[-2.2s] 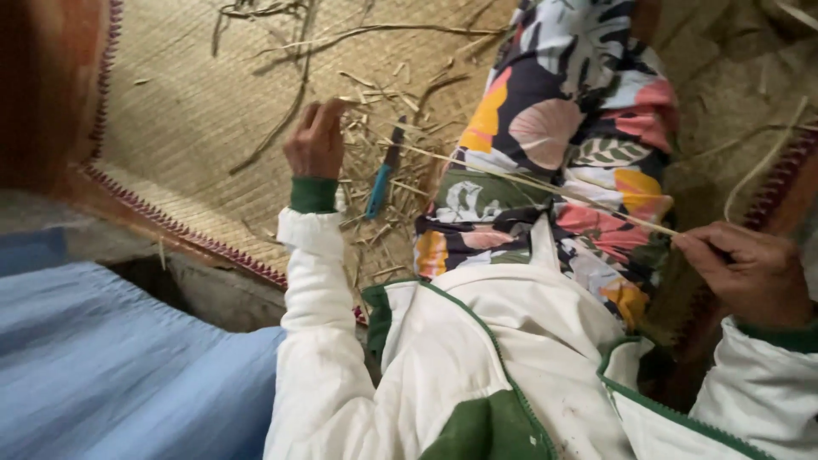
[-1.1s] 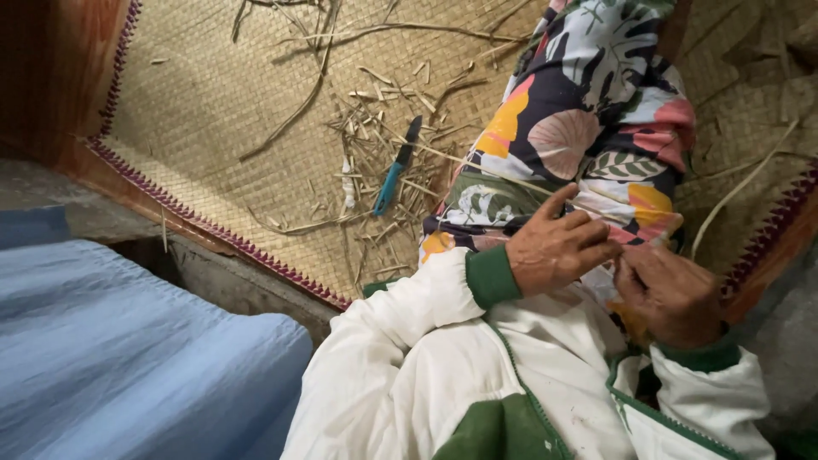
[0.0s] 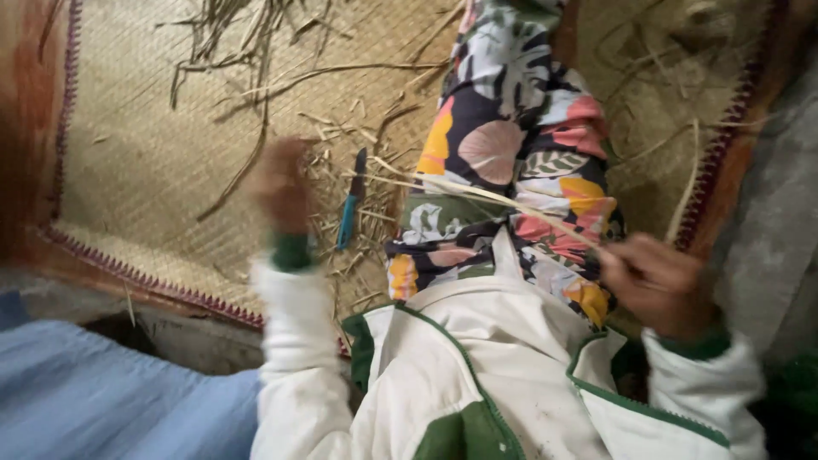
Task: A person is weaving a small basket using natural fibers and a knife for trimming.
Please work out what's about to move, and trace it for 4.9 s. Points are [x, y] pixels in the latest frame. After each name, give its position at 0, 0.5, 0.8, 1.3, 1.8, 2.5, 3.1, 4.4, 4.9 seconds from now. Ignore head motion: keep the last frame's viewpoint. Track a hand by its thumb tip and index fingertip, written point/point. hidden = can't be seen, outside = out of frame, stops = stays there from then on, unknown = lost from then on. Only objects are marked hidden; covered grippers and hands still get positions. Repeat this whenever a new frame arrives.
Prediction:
bunch of pale fiber strips: [492, 198] [421, 208] [467, 202] [485, 192] [464, 165] [457, 161] [450, 158] [526, 174] [520, 206]
left hand: [301, 165]/[307, 147] [516, 240]/[524, 229] [364, 159]/[373, 150] [366, 188]/[373, 189] [338, 200]/[348, 194] [231, 176]/[240, 177] [437, 206]/[441, 198] [470, 237]/[477, 223] [436, 245]/[440, 247]
right hand: [615, 260]/[610, 257] [558, 255]/[556, 249] [582, 250]/[584, 251] [597, 219]/[594, 218] [596, 213]/[591, 207] [687, 175]/[691, 182] [474, 242]/[460, 246] [496, 266]/[484, 256] [490, 235]/[492, 231]

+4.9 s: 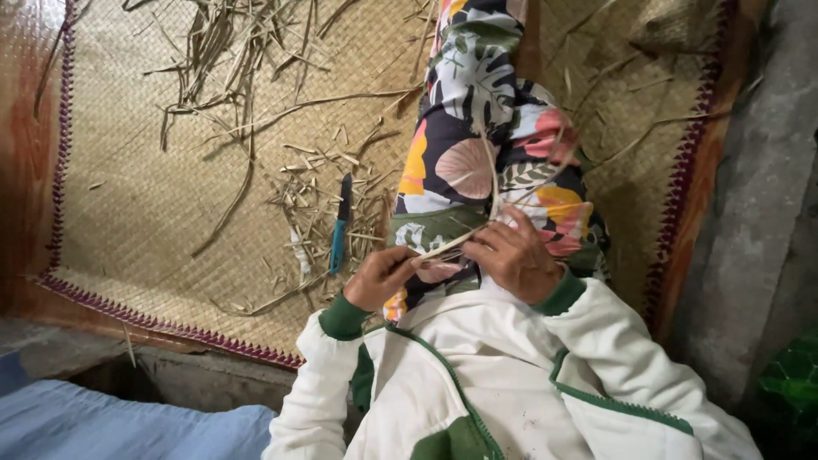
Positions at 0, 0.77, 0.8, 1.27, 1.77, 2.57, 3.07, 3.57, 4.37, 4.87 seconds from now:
bunch of pale fiber strips: [492, 220] [445, 178] [445, 178] hidden hidden [468, 172] [538, 207] [553, 222] [539, 254] [538, 220]
left hand: [417, 264]/[421, 265] [332, 249]/[339, 250] [331, 248]/[339, 250] [258, 221]/[267, 224] [403, 220]/[421, 218] [437, 227]/[447, 226] [445, 235]/[468, 239] [442, 274]/[450, 251] [424, 264]/[429, 216] [421, 275]/[431, 262]
right hand: [465, 251]/[467, 246] [596, 185]/[591, 181] [596, 185]/[591, 182] [647, 177]/[651, 185] [526, 246]/[528, 249] [476, 269]/[463, 268] [497, 218]/[488, 219] [538, 226]/[534, 220] [474, 258]/[475, 246] [519, 218]/[509, 224]

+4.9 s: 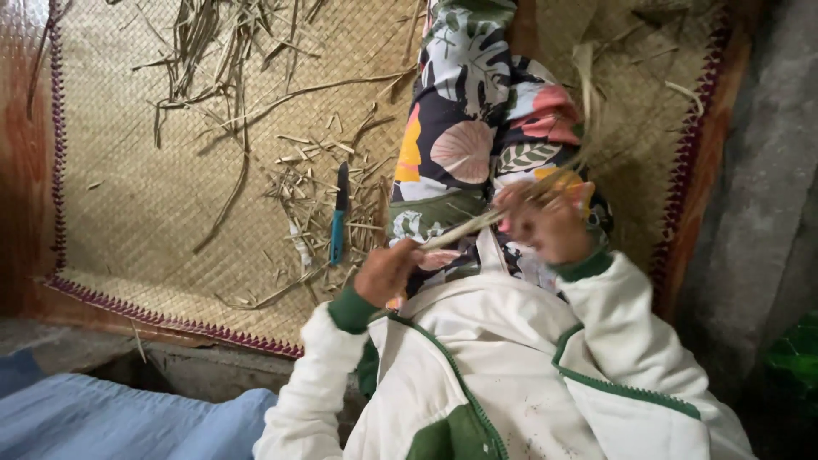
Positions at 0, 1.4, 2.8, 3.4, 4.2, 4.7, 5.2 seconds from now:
bunch of pale fiber strips: [530, 198] [432, 199] hidden [459, 102] [480, 211] [402, 212] [406, 206]
long thin dried fiber strip: [313, 87] [313, 87] [313, 87] [313, 87] [313, 87] [313, 87] [274, 91]
left hand: [414, 260]/[424, 247] [263, 226]/[273, 231] [290, 220]/[296, 222] [453, 228]/[456, 218] [375, 261]/[379, 260] [303, 258]/[311, 257] [291, 106]/[277, 90]
right hand: [510, 197]/[500, 204] [568, 191]/[547, 202] [585, 193]/[581, 190] [468, 243]/[474, 255] [603, 128]/[593, 170] unknown

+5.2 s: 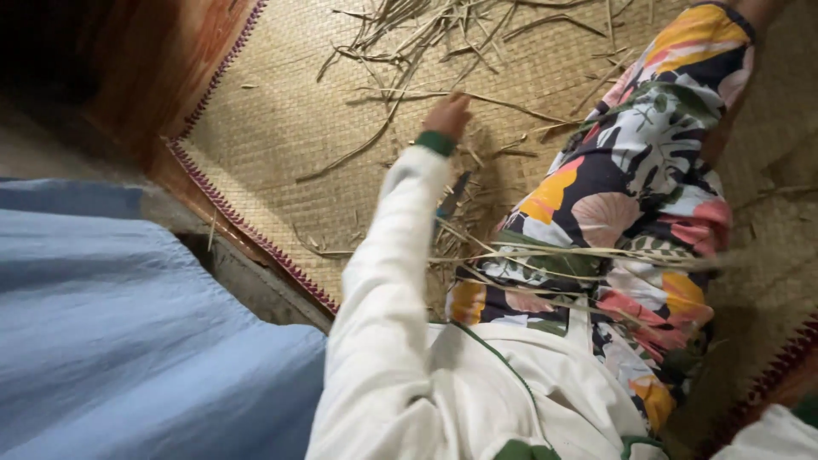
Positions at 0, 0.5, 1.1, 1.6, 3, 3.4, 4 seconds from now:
long thin dried fiber strip: [460, 95] [493, 87] [658, 314] [635, 328] hidden hidden hidden
left hand: [473, 115]/[471, 96] [499, 91]/[492, 92] [640, 300]/[651, 293] [499, 181]/[508, 173] [430, 271]/[433, 268] [395, 161]/[395, 164] [514, 137]/[516, 140]

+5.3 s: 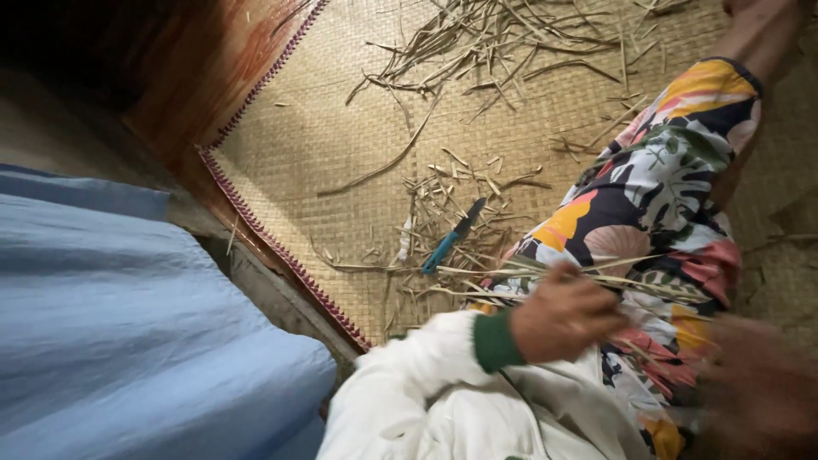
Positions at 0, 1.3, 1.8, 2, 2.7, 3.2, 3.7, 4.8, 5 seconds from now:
bunch of pale fiber strips: [582, 275] [582, 275] [582, 275] [582, 275] [582, 275] [679, 287] [552, 270] [593, 280] [592, 281]
curved brownish fiber strip: [390, 164] [402, 157] [640, 295] [646, 307] [739, 322] hidden hidden hidden hidden
left hand: [621, 323]/[628, 316] [401, 161]/[398, 161] [622, 302]/[641, 295] [605, 290]/[622, 279] [500, 239]/[520, 242] [500, 276]/[516, 247] [575, 319]/[586, 303] [366, 77]/[343, 31] [386, 90]/[374, 63]
right hand: [678, 358]/[685, 320] [714, 348]/[713, 319] [675, 324]/[673, 291] [675, 336]/[679, 329] unknown

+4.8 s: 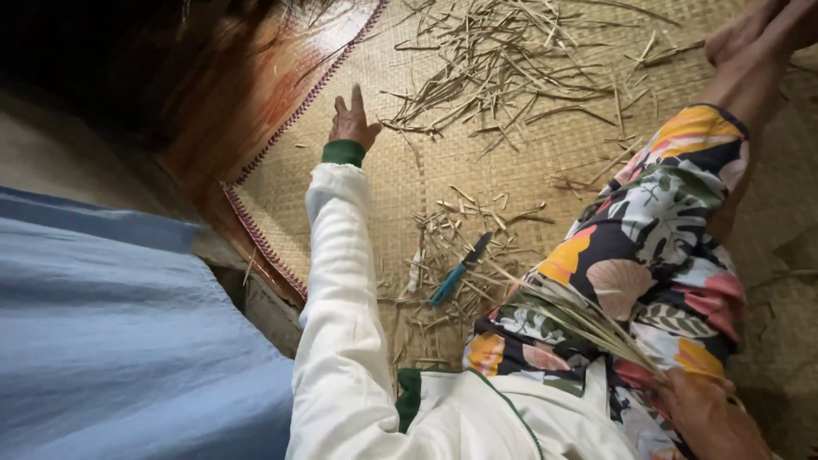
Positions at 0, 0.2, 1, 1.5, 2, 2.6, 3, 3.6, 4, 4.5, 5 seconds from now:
bunch of pale fiber strips: [594, 322] [593, 323] [602, 320] [601, 333] [618, 336] [667, 355] [661, 364] [628, 363] [621, 366] [599, 383] [560, 384]
left hand: [376, 131]/[355, 93] [394, 142]/[384, 118] [399, 149]/[385, 120] [339, 108]/[325, 75] [362, 89]/[366, 69] [395, 121]/[386, 90] [433, 150]/[424, 125] [432, 219]/[428, 216] [421, 219]/[420, 216] [426, 217]/[419, 211] [426, 209]/[411, 198]
right hand: [667, 400]/[678, 398] [652, 395]/[668, 392] [657, 383]/[670, 373] [668, 391]/[680, 383] [655, 403]/[672, 389] [671, 398]/[680, 398] [677, 401]/[686, 380] [652, 428]/[669, 425] [646, 431]/[653, 412] [628, 447]/[636, 427] [629, 441]/[624, 401]

